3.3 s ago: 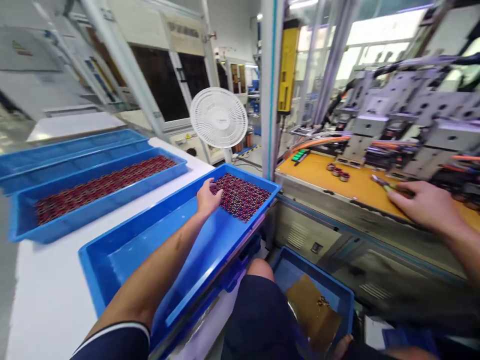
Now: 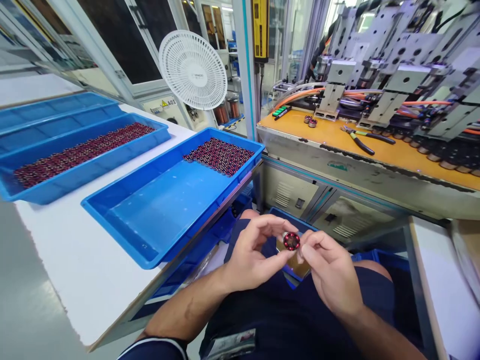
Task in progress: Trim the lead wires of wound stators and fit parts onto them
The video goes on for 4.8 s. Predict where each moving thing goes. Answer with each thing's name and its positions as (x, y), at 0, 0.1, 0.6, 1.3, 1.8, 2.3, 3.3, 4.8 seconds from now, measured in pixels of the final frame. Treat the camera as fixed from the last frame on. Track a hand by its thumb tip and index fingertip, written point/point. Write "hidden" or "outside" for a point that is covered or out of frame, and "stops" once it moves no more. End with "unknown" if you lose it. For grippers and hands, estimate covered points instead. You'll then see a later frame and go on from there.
ring stator with red windings: (291, 241) (291, 239) (296, 245) (299, 255) (300, 253) (301, 258) (303, 272) (298, 274)
left hand: (294, 255)/(287, 224) (293, 253)/(285, 222) (297, 258)/(296, 226) (307, 281)/(311, 243) (306, 268)/(305, 242) (304, 274)/(303, 248) (303, 289)/(308, 261) (301, 291)/(306, 260)
right hand: (302, 246)/(304, 256) (306, 250)/(306, 262) (309, 249)/(309, 260) (308, 246)/(307, 256) (310, 249)/(311, 260) (313, 258)/(316, 271) (306, 249)/(310, 259) (312, 273)/(315, 287)

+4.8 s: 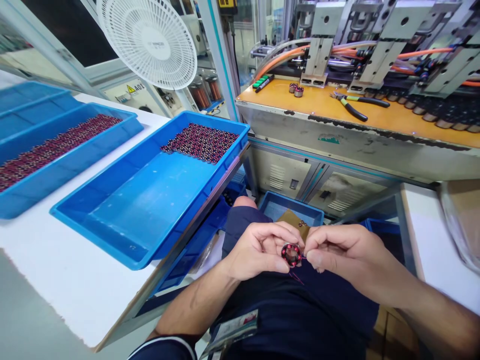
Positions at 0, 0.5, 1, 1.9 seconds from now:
left hand: (292, 275)/(297, 242) (299, 292)/(304, 255) (291, 285)/(302, 255) (300, 268)/(305, 243)
right hand: (304, 255)/(308, 268) (306, 266)/(313, 286) (314, 265)/(306, 261) (316, 259)/(312, 267)

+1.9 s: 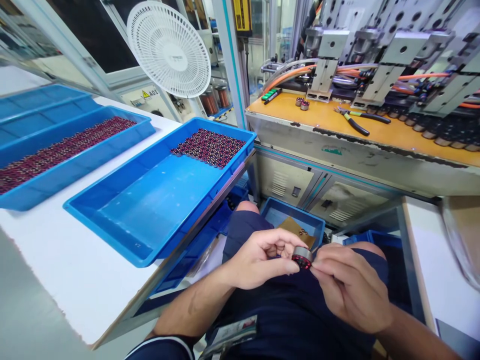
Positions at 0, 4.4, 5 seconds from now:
ring stator with red windings: (302, 258) (292, 244) (302, 242)
left hand: (302, 272)/(308, 249) (290, 271)/(289, 244) (304, 261)/(300, 246)
right hand: (319, 263)/(315, 271) (310, 252)/(307, 256) (305, 253)/(309, 261)

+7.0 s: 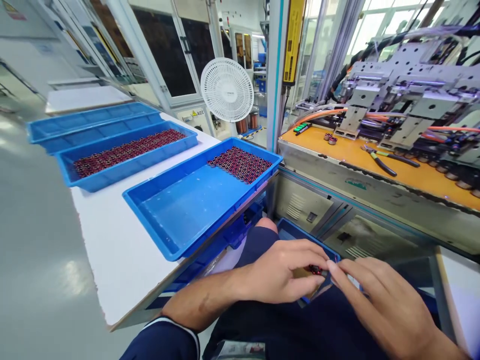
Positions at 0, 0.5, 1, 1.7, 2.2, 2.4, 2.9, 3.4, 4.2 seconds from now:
pliers with green and black handles: (382, 158) (382, 158) (382, 158) (390, 181) (329, 287) (328, 286) (328, 288) (335, 291) (331, 291)
ring stator with red windings: (317, 268) (304, 262) (295, 226) (291, 225) (309, 239) (311, 243) (308, 242) (306, 248) (310, 252)
left hand: (326, 281)/(334, 274) (309, 272)/(319, 265) (295, 237)/(300, 233) (291, 235)/(295, 229) (309, 249)/(314, 243) (310, 254)/(317, 248) (310, 254)/(316, 249) (307, 263)/(301, 247) (305, 263)/(308, 248)
right hand: (359, 296)/(333, 278) (326, 268)/(315, 266) (360, 172)/(366, 167) (380, 194)/(387, 180) (336, 326)/(335, 277) (334, 323)/(333, 275) (331, 312)/(322, 272) (341, 318)/(332, 275) (342, 331)/(333, 280)

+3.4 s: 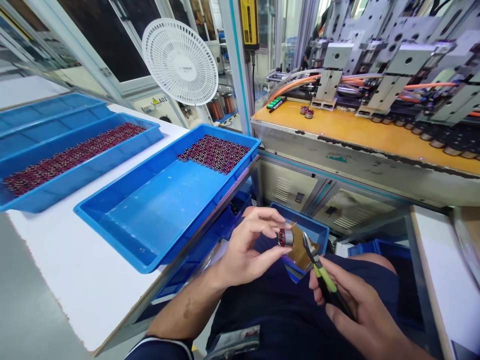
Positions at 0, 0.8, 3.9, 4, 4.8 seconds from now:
pliers with green and black handles: (320, 272) (316, 273) hidden (354, 123) (357, 125)
ring stator with red windings: (285, 237) (289, 241) (193, 146) hidden hidden
left hand: (288, 252)/(278, 239) (286, 252)/(285, 239) (204, 143)/(197, 134) (232, 130)/(224, 114) (314, 120)/(306, 112)
right hand: (328, 298)/(315, 260) (328, 312)/(316, 265) unknown

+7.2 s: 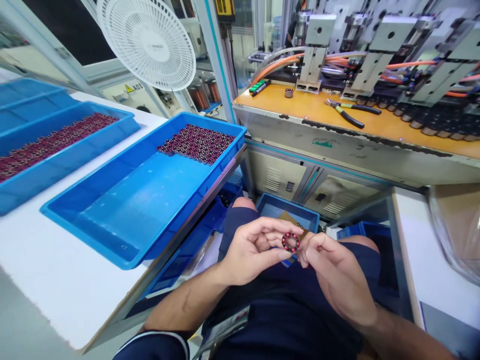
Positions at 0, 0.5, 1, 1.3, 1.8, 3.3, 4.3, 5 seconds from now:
ring stator with red windings: (291, 242) (291, 250) (291, 257) (302, 272) (296, 261) (297, 271) (301, 258) (308, 286)
left hand: (291, 259)/(292, 230) (293, 268)/(297, 242) (295, 276)/(300, 252) (301, 290)/(307, 261) (298, 280)/(306, 254) (297, 301)/(305, 266) (298, 273)/(304, 255) (286, 290)/(304, 266)
right hand: (309, 247)/(308, 259) (305, 248)/(312, 265) (311, 247)/(317, 258) (296, 256)/(298, 257) (305, 253)/(306, 266) (317, 278)/(308, 278) (317, 265)/(312, 272) (324, 288)/(322, 289)

